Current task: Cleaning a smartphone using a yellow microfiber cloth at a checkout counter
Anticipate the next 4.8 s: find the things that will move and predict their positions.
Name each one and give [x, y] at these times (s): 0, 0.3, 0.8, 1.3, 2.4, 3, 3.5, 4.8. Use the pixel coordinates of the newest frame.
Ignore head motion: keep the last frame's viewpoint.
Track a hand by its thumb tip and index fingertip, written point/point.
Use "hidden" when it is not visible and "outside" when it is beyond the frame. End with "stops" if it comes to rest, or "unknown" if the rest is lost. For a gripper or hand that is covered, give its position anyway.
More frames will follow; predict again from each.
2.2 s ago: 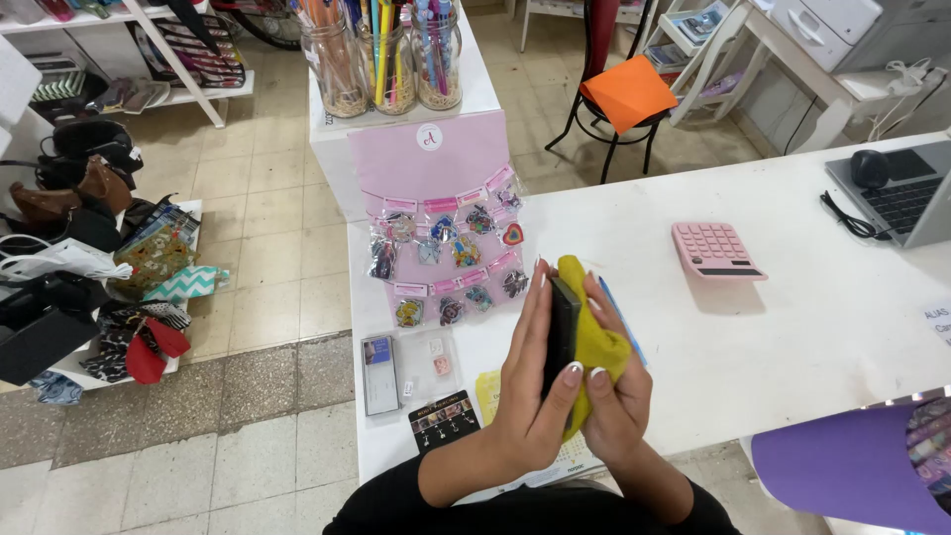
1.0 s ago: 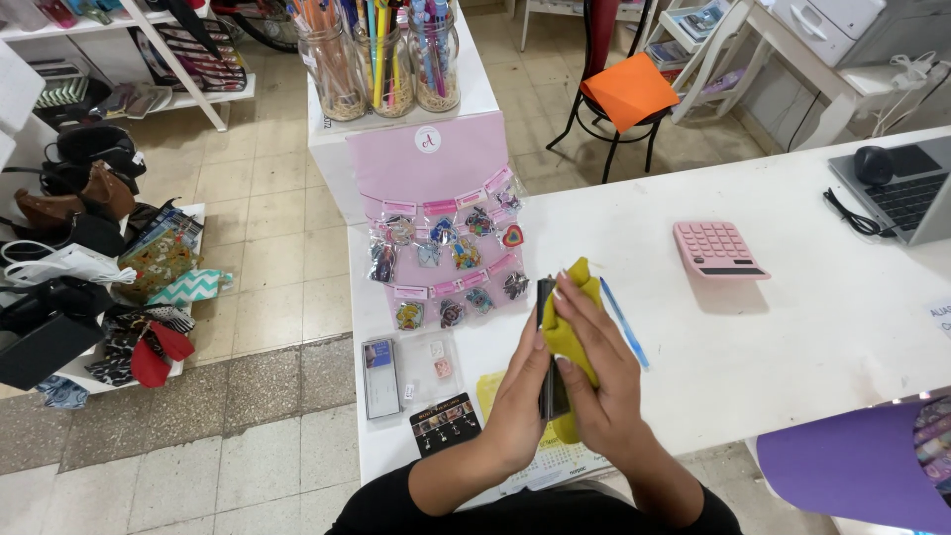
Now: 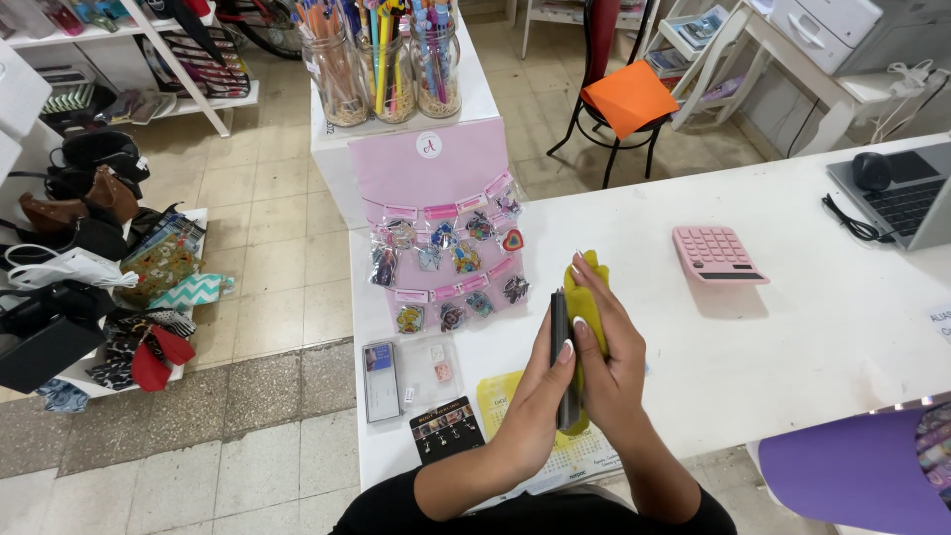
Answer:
black smartphone: [565, 360] [515, 330] [554, 363] [533, 352] [523, 344] [561, 389] [534, 338] [548, 346]
yellow microfiber cloth: [585, 324] [542, 351] [576, 336] [557, 352] [561, 356] [608, 339] [564, 355] [589, 361]
left hand: [567, 346]/[563, 294] [502, 328]/[495, 281] [551, 350]/[549, 305] [522, 339]/[533, 295] [514, 329]/[482, 267] [561, 354]/[562, 324] [523, 336]/[522, 308] [533, 333]/[534, 285]
right hand: [579, 320]/[574, 273] [536, 394]/[525, 338] [568, 329]/[564, 278] [552, 383]/[545, 326] [550, 401]/[556, 349] [589, 369]/[594, 330] [558, 399]/[549, 354] [596, 359]/[600, 326]

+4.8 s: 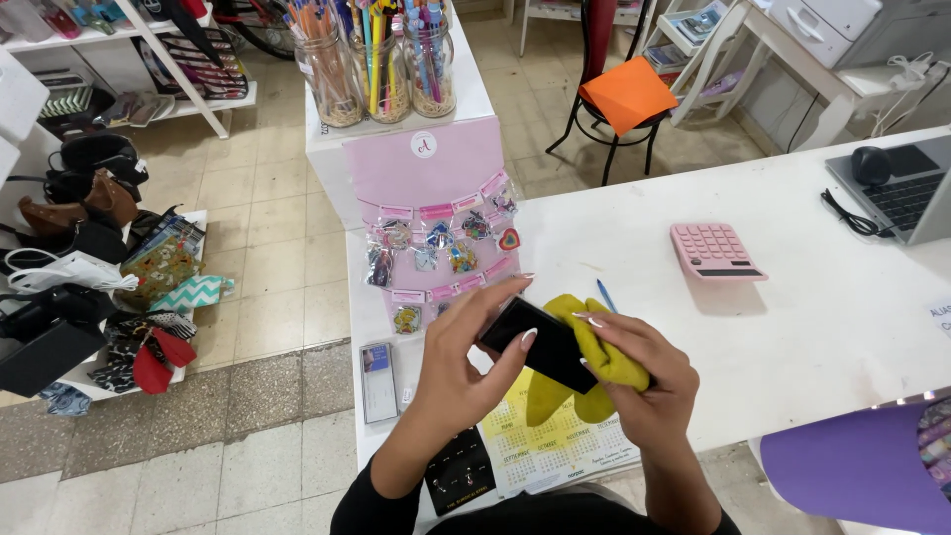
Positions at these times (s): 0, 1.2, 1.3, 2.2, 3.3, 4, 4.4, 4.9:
black smartphone: [544, 346] [513, 309] [515, 307] [540, 375] [551, 371] [548, 375] [532, 322] [536, 362]
yellow microfiber cloth: [585, 361] [536, 343] [533, 344] [574, 327] [593, 334] [596, 317] [567, 328] [577, 340]
left hand: [528, 333]/[529, 286] [504, 330]/[496, 261] [505, 331]/[513, 272] [538, 332]/[522, 266] [554, 357]/[552, 291] [550, 344]/[563, 304] [534, 329]/[536, 282] [545, 358]/[549, 311]
right hand: [593, 359]/[596, 325] [538, 373]/[511, 352] [540, 374]/[510, 345] [547, 351]/[552, 312] [565, 373]/[569, 334] [574, 346]/[578, 310] [529, 376]/[533, 346] [581, 348]/[584, 304]

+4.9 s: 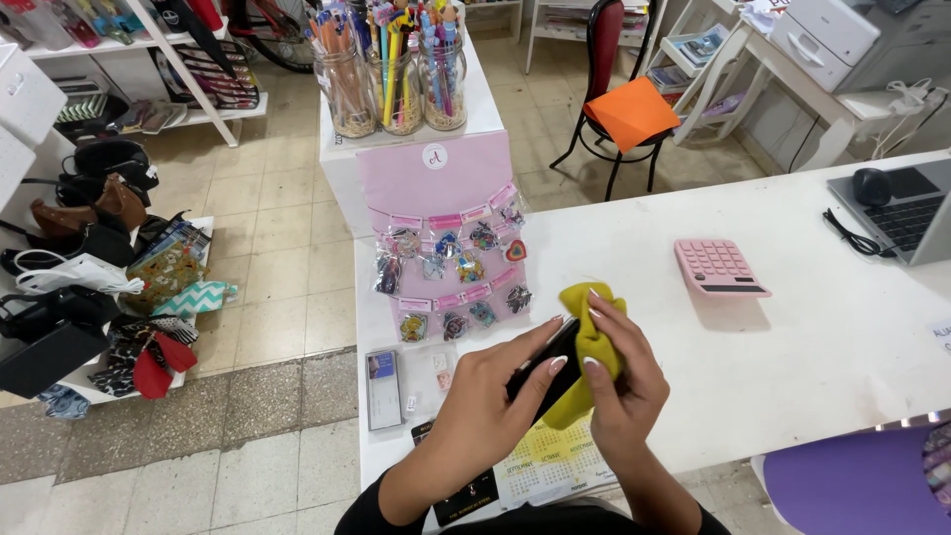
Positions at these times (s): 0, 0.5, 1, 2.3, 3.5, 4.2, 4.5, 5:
black smartphone: [547, 370] [571, 357] [607, 355] [554, 354] [510, 339] [541, 348] [561, 378] [552, 354]
yellow microfiber cloth: [587, 349] [609, 383] [633, 376] [582, 353] [534, 363] [555, 369] [594, 353] [566, 378]
left hand: [556, 365]/[560, 320] [553, 338]/[557, 311] [625, 387]/[590, 312] [549, 357]/[561, 300] [493, 338]/[525, 302] [525, 348]/[558, 317] [546, 373]/[560, 334] [518, 344]/[552, 303]
right hand: [591, 358]/[594, 314] [636, 378]/[631, 321] [668, 344]/[646, 311] [564, 408]/[573, 352] [540, 402]/[515, 350] [539, 421]/[533, 379] [577, 374]/[574, 352] [541, 442]/[556, 434]

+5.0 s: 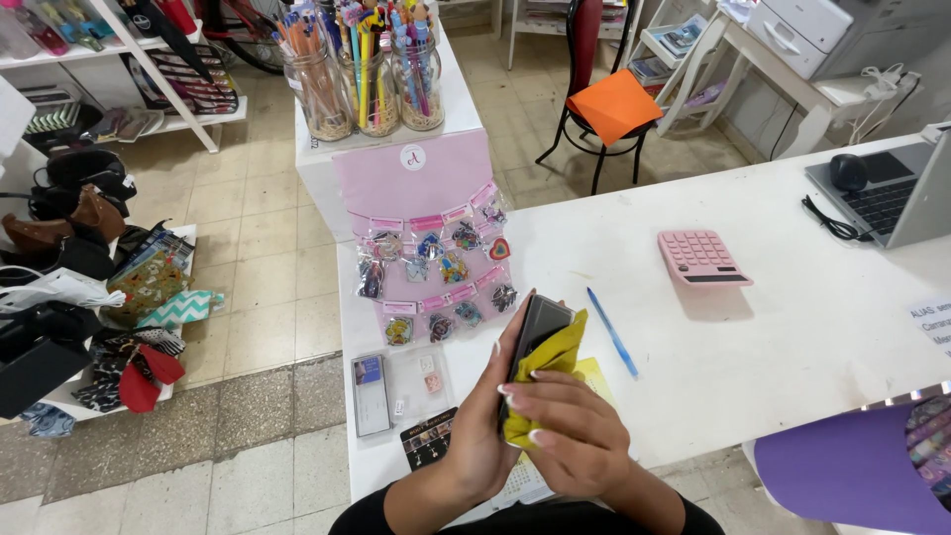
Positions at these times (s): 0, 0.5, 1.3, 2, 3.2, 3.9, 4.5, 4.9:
black smartphone: [532, 354] [564, 381] [569, 386] [547, 363] [557, 384] [562, 386] [547, 352] [538, 362]
yellow microfiber cloth: [545, 377] [598, 359] [601, 362] [560, 368] [579, 345] [582, 350] [567, 348] [579, 344]
left hand: [497, 345]/[531, 301] [562, 385]/[564, 318] [565, 386]/[573, 325] [517, 353]/[544, 306] [538, 377]/[544, 318] [550, 381]/[553, 320] [528, 336]/[552, 289] [524, 321]/[548, 286]
right hand: [523, 444]/[536, 435] [593, 362]/[612, 338] [595, 359]/[599, 338] [548, 401]/[545, 384] [563, 352]/[562, 323] [569, 359]/[570, 340] [551, 398]/[548, 376] [558, 393]/[563, 388]

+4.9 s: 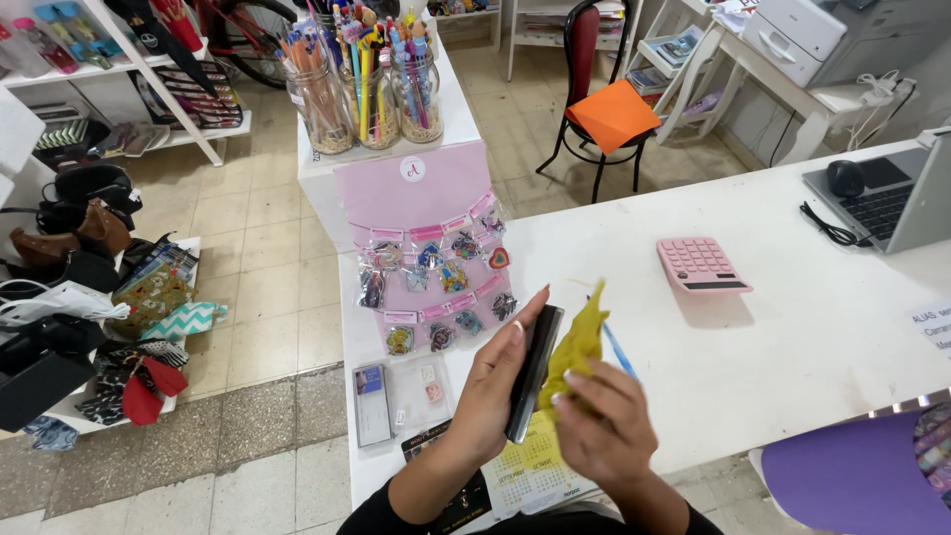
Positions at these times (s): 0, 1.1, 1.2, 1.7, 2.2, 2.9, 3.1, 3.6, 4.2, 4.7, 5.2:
black smartphone: [535, 372] [534, 349] [542, 371] [555, 353] [572, 385] [590, 406] [548, 379] [584, 384] [538, 375] [486, 352] [499, 357]
yellow microfiber cloth: [575, 354] [548, 366] [570, 334] [571, 364] [607, 349] [611, 361] [558, 397] [606, 339] [565, 371] [521, 387] [531, 394]
left hand: [520, 331]/[544, 296] [517, 323]/[515, 359] [535, 337]/[535, 364] [542, 358]/[564, 308] [565, 403]/[592, 343] [588, 444]/[605, 369] [533, 422]/[546, 342] [570, 429]/[581, 342] [532, 410]/[531, 322] [459, 357]/[475, 294] [476, 369]/[492, 301]
right hand: [554, 403]/[559, 398] [526, 394]/[528, 389] [552, 364]/[558, 355] [574, 366]/[580, 355] [625, 358]/[626, 341] [653, 421]/[624, 317] [556, 457]/[582, 363] [613, 373]/[634, 350] [575, 395]/[576, 377] [517, 406]/[504, 392] [520, 412]/[519, 377]

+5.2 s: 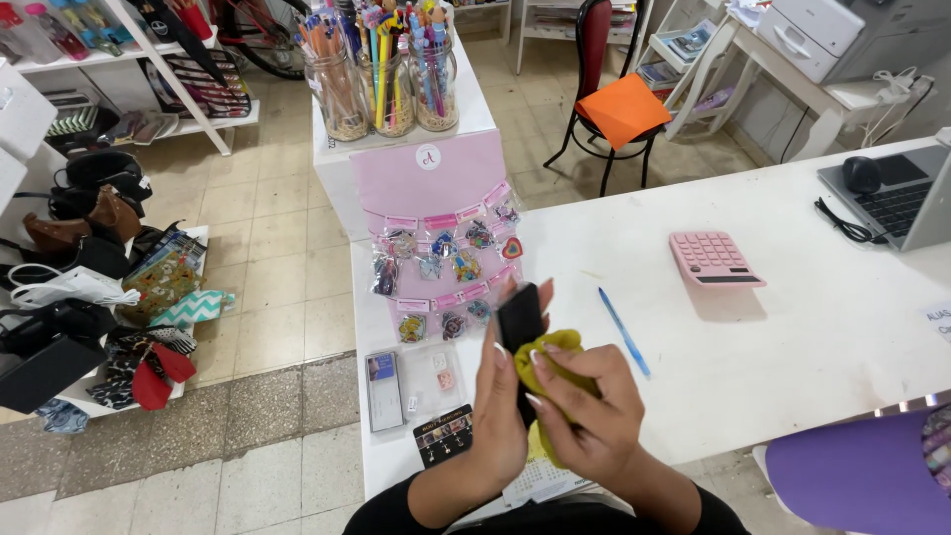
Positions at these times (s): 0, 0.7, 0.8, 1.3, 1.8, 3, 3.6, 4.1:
black smartphone: [522, 342] [521, 338] [516, 334] [547, 369] [559, 377] [583, 386] [525, 390] [491, 356]
yellow microfiber cloth: [553, 379] [551, 383] [545, 385] [579, 377] [581, 383] [617, 348] [558, 400] [534, 410]
left hand: [500, 352]/[514, 287] [499, 335]/[532, 298] [496, 332]/[513, 289] [544, 338]/[529, 282] [553, 338]/[559, 290] [614, 409]/[580, 302] [524, 396]/[495, 297] [484, 373]/[475, 285]
right hand: [541, 397]/[541, 362] [542, 378]/[542, 349] [538, 391]/[534, 362] [576, 366]/[578, 340] [573, 371]/[581, 352] [621, 342]/[620, 314] [554, 399]/[546, 366] [527, 404]/[523, 362]

